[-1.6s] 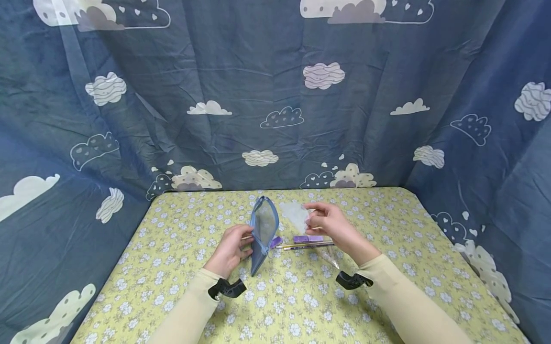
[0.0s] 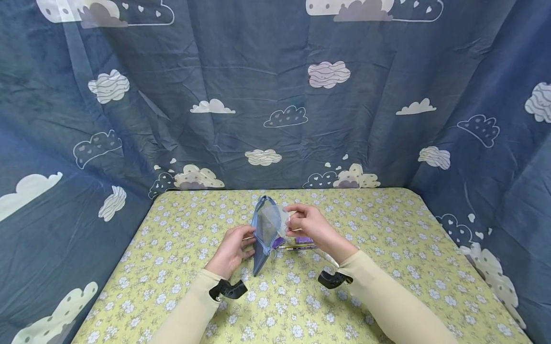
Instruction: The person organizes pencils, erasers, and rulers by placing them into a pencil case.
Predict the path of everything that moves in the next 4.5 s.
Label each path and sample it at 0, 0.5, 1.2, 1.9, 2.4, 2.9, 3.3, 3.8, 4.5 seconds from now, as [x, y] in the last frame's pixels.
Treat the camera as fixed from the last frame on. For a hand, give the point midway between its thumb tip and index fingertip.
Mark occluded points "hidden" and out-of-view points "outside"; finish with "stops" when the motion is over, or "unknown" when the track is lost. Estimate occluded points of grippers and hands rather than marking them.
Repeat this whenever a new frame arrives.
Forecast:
right hand: [295, 216] [293, 216] [287, 215] [287, 214] [292, 211] [297, 211] [305, 216] [322, 221] [335, 233]

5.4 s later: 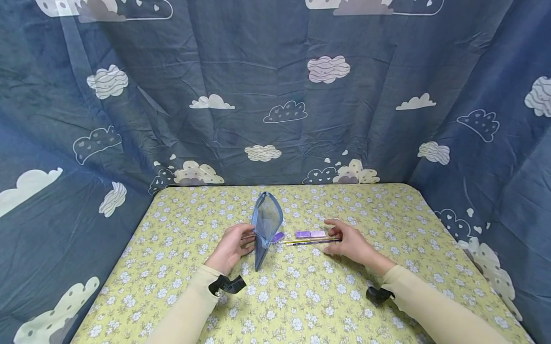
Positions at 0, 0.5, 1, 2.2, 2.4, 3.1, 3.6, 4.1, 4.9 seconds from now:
clear triangle ruler: [332, 248] [332, 248] [332, 247] [333, 242] [332, 242] [330, 239] [327, 236] [320, 232] [302, 221]
right hand: [331, 234] [332, 236] [334, 237] [344, 230] [345, 229] [346, 225] [343, 223] [336, 220] [319, 210]

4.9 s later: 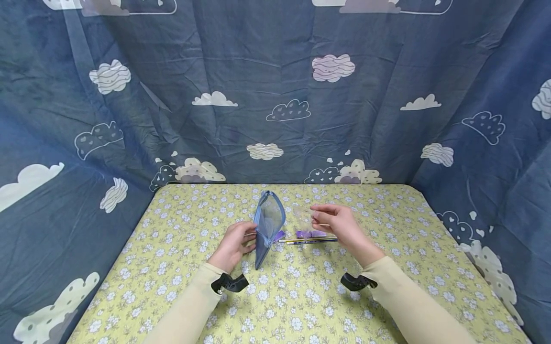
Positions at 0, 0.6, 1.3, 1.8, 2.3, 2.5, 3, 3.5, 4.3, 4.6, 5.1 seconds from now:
clear triangle ruler: [303, 221] [285, 219] [276, 216] [273, 216] [270, 218] [269, 218] [269, 222] hidden hidden hidden hidden
right hand: [320, 210] [302, 207] [294, 204] [290, 203] [288, 208] [286, 209] [287, 210] [294, 211] [307, 211] [316, 210] [325, 212]

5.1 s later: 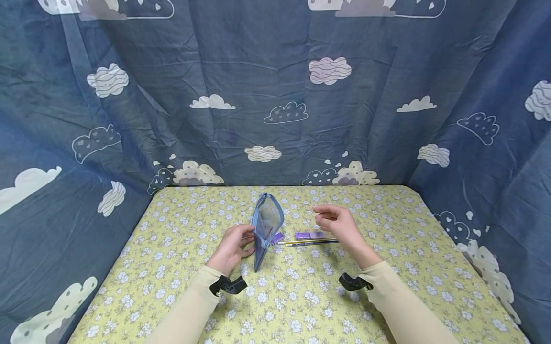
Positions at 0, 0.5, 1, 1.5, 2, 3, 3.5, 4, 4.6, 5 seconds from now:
right hand: [323, 214] [327, 221] [326, 228] [326, 232] [327, 234] [327, 237] [325, 237] [326, 237] [327, 229] [327, 227]

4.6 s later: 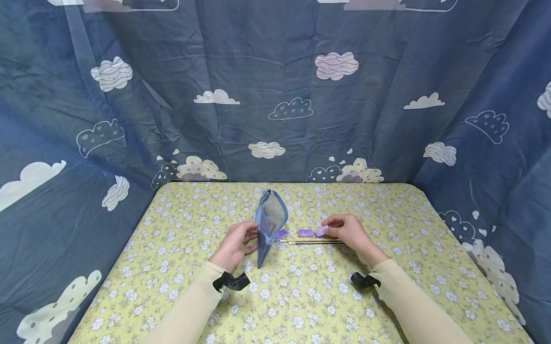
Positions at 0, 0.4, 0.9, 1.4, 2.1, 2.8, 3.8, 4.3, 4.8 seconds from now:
blue mesh pencil case: [270, 224] [270, 224] [269, 224] [269, 224] [268, 224] [264, 224] [256, 225] stops
light lilac eraser: [321, 231] [320, 227] [319, 224] [315, 223] [307, 219] [296, 218] [274, 217] [266, 216] [258, 221]
left hand: [267, 224] [267, 224] [267, 223] [266, 223] [267, 221] [262, 218] [254, 219] stops
right hand: [331, 226] [331, 225] [330, 222] [326, 221] [317, 216] [307, 215] [286, 214] [278, 214] [270, 217]

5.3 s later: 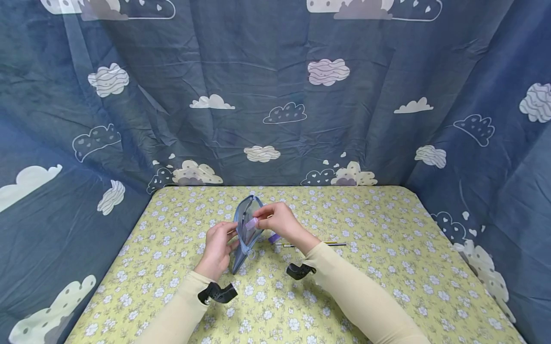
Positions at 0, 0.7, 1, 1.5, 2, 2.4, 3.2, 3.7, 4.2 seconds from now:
right hand: [263, 219] [278, 211] [282, 212] [285, 217] [284, 223] [284, 228] [286, 233] stops

